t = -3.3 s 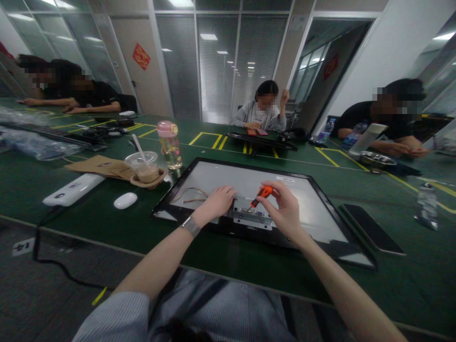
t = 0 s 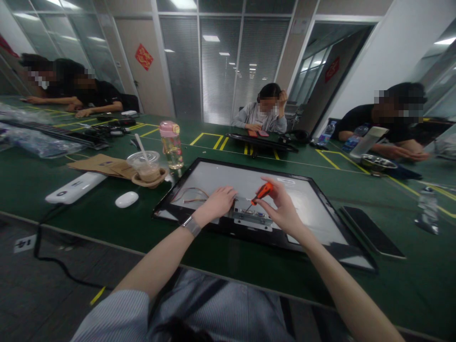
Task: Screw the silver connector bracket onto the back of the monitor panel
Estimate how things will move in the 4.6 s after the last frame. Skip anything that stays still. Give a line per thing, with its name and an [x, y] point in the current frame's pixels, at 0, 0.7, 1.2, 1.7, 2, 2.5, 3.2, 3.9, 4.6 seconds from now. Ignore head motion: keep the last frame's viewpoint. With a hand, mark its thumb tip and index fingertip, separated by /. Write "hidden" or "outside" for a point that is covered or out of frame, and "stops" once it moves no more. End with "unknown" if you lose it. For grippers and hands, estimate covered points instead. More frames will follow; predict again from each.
orange and black screwdriver: [260, 195] [260, 197] [261, 195] [261, 195] [262, 196] [265, 191] [285, 202] hidden hidden
silver connector bracket: [253, 216] [253, 216] [253, 216] [253, 216] [253, 216] [253, 216] [253, 216] [255, 212] [254, 203]
left hand: [233, 199]/[237, 195] [233, 199]/[237, 196] [233, 198]/[237, 195] [233, 199]/[237, 195] [233, 198]/[237, 194] [233, 199]/[237, 195] [235, 195]/[237, 190] [235, 216]/[241, 200] [237, 205]/[240, 190]
right hand: [257, 199]/[260, 180] [258, 201]/[259, 181] [259, 200]/[259, 178] [260, 199]/[261, 178] [257, 199]/[259, 181] [265, 194]/[268, 174] [285, 208]/[274, 199] [266, 222]/[259, 204] [267, 209]/[264, 195]

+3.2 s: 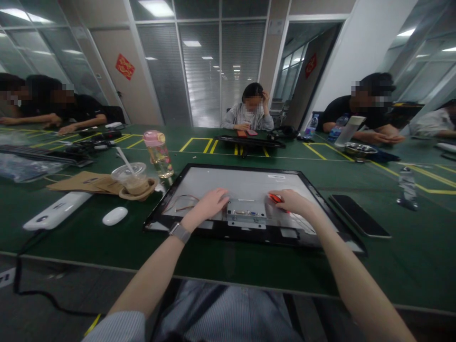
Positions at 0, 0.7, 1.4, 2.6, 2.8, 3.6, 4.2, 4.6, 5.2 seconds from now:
orange and black screwdriver: [276, 199] hidden hidden [303, 196] stops
silver connector bracket: [247, 213] [247, 212] [246, 203] [247, 213] stops
left hand: [228, 197]/[229, 192] [229, 218]/[234, 201] [230, 207]/[233, 191] [229, 221]/[235, 201] [229, 219]/[236, 199] [234, 219]/[237, 200] [237, 219]/[241, 202] [237, 218]/[244, 205] [237, 203]/[239, 197]
right hand: [278, 204]/[267, 197] [260, 221]/[253, 203] [260, 207]/[256, 194] [265, 221]/[261, 204] [266, 220]/[261, 203] [262, 219]/[259, 206] [260, 217]/[257, 209] [259, 216]/[253, 213] [297, 193]/[302, 194]

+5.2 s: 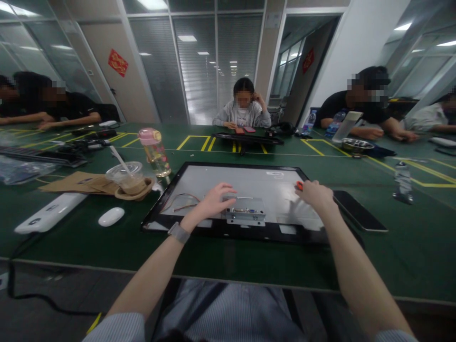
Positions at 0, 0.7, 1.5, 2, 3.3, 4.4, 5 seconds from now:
orange and black screwdriver: [301, 189] [244, 196] [229, 185] [231, 185] [232, 190] [232, 190] [228, 190]
left hand: [236, 200]/[238, 195] [245, 187]/[246, 177] [236, 180]/[228, 167] [238, 182]/[230, 169] [233, 181]/[239, 177] [233, 179]/[239, 177] [230, 177]/[237, 171]
right hand: [296, 190]/[301, 191] [242, 197]/[239, 203] [267, 190]/[265, 184] stops

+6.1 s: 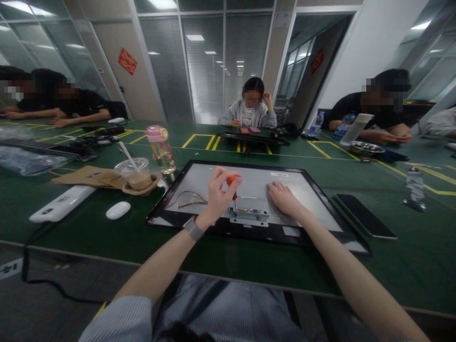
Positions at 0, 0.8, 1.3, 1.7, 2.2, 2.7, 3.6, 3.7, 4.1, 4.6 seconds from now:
left hand: [240, 178]/[241, 178] [243, 179]/[243, 178] [241, 177]/[243, 175] [234, 174]/[242, 170] [233, 173]/[241, 168] [242, 179]/[242, 174] [243, 180]/[244, 176] [238, 178]/[245, 175] [250, 186]/[251, 172] [247, 184]/[249, 176]

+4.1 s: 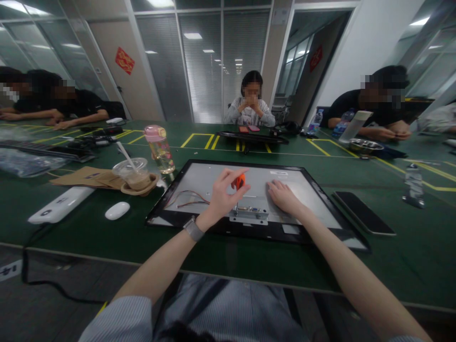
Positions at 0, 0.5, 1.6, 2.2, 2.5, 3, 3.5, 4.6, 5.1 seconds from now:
orange and black screwdriver: [239, 187] [239, 187] [246, 189] [251, 192] [255, 191] [249, 191] stops
left hand: [249, 185]/[249, 171] [246, 183]/[248, 175] [250, 187]/[248, 175] [256, 193]/[256, 178] [257, 193]/[262, 179] [254, 187]/[251, 178] [254, 189]/[257, 175] [249, 185]/[256, 175] [248, 183]/[256, 172]

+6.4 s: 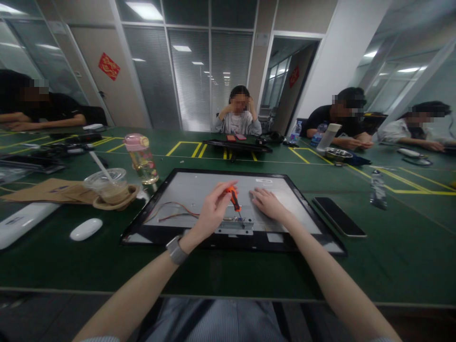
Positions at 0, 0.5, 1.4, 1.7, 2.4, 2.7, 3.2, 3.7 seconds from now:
right hand: [253, 200]/[249, 192] [251, 204]/[243, 200] stops

